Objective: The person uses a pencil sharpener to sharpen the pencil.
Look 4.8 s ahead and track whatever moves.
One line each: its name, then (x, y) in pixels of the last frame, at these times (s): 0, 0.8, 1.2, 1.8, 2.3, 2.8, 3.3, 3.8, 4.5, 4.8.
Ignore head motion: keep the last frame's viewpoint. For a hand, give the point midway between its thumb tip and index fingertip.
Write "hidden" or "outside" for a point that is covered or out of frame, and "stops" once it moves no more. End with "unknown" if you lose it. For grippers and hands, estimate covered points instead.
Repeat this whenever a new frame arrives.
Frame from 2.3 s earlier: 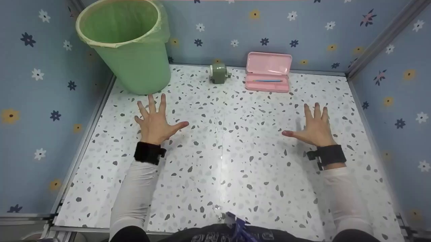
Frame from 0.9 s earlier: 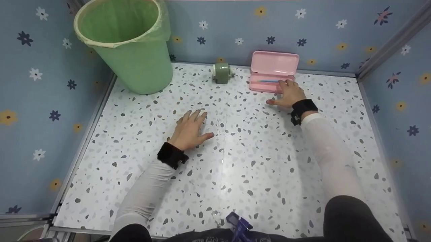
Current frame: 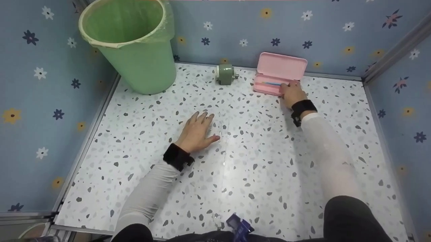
pink pencil case: (279, 75) (285, 78) (277, 94) (268, 121) (267, 127) stops
blue pencil: (274, 84) (278, 88) (271, 105) (262, 131) (262, 137) (263, 138) (268, 135) (269, 130) (282, 133) (283, 131)
left hand: (211, 123) (215, 123) (216, 122) (220, 127) (222, 131) (233, 132) (250, 130) (253, 127) (222, 80) (218, 67)
right hand: (278, 89) (281, 94) (276, 109) (268, 136) (266, 142) (272, 132) (273, 131) (275, 123) (275, 118) (271, 124)

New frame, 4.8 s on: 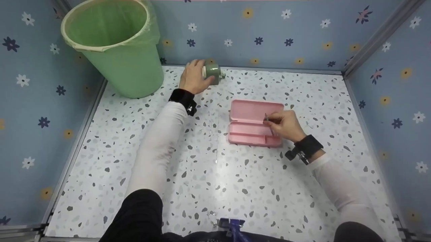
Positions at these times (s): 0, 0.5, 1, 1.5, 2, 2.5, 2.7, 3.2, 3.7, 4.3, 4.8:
blue pencil: (269, 124) (272, 121) (272, 120) (270, 119) (269, 119) (264, 119) (264, 119) (262, 118) (259, 118) (241, 122) (234, 119)
green hand-crank pencil sharpener: (211, 73) (215, 72) (215, 74) (213, 75) (205, 90) (209, 112) (208, 114) (206, 118) (206, 122) (209, 119) (211, 120)
left hand: (205, 67) (211, 66) (211, 67) (209, 70) (201, 87) (205, 107) (203, 111) (206, 113) (205, 121) (208, 115) (211, 116)
right hand: (259, 119) (262, 120) (262, 119) (262, 119) (260, 119) (257, 119) (257, 119) (255, 116) (250, 116) (236, 120) (231, 120)

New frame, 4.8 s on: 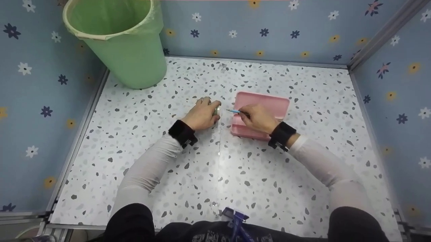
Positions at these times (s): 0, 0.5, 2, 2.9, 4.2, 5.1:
blue pencil: (238, 112) (232, 114) (224, 113) (225, 112) (241, 112) (240, 111)
green hand-crank pencil sharpener: (214, 112) (214, 112) (215, 113) (216, 113) (205, 112) (205, 111)
left hand: (215, 108) (214, 109) (214, 109) (214, 109) (190, 108) (189, 101)
right hand: (234, 113) (229, 114) (221, 113) (221, 114) (200, 112) (199, 113)

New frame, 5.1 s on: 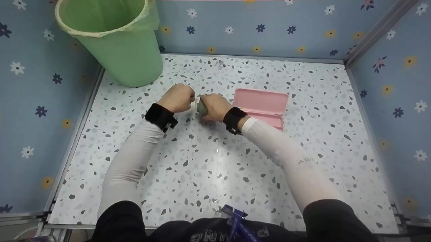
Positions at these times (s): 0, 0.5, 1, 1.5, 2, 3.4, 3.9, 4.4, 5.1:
left hand: (187, 98) (184, 112) (186, 117) (188, 117) (187, 110) (184, 103) (185, 115) (186, 120) (186, 113)

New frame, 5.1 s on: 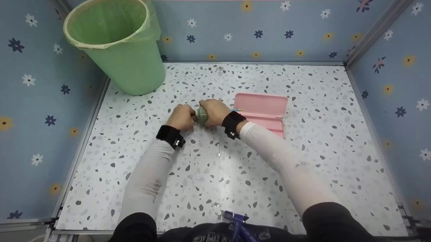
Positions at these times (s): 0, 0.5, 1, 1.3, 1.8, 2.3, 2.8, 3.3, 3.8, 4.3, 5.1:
left hand: (188, 118) (190, 108) (190, 101) (190, 103) (187, 109) (185, 115) (187, 124) (187, 123) (187, 118) (187, 108) (185, 105)

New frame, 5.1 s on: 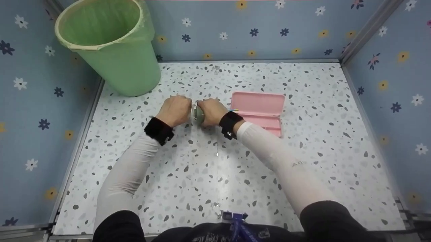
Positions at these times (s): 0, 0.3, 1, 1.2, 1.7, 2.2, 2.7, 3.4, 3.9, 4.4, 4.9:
left hand: (182, 105) (182, 110) (182, 123) (182, 125) (185, 125) (184, 119) (184, 108) (183, 105) (184, 110) (183, 120) (184, 124)

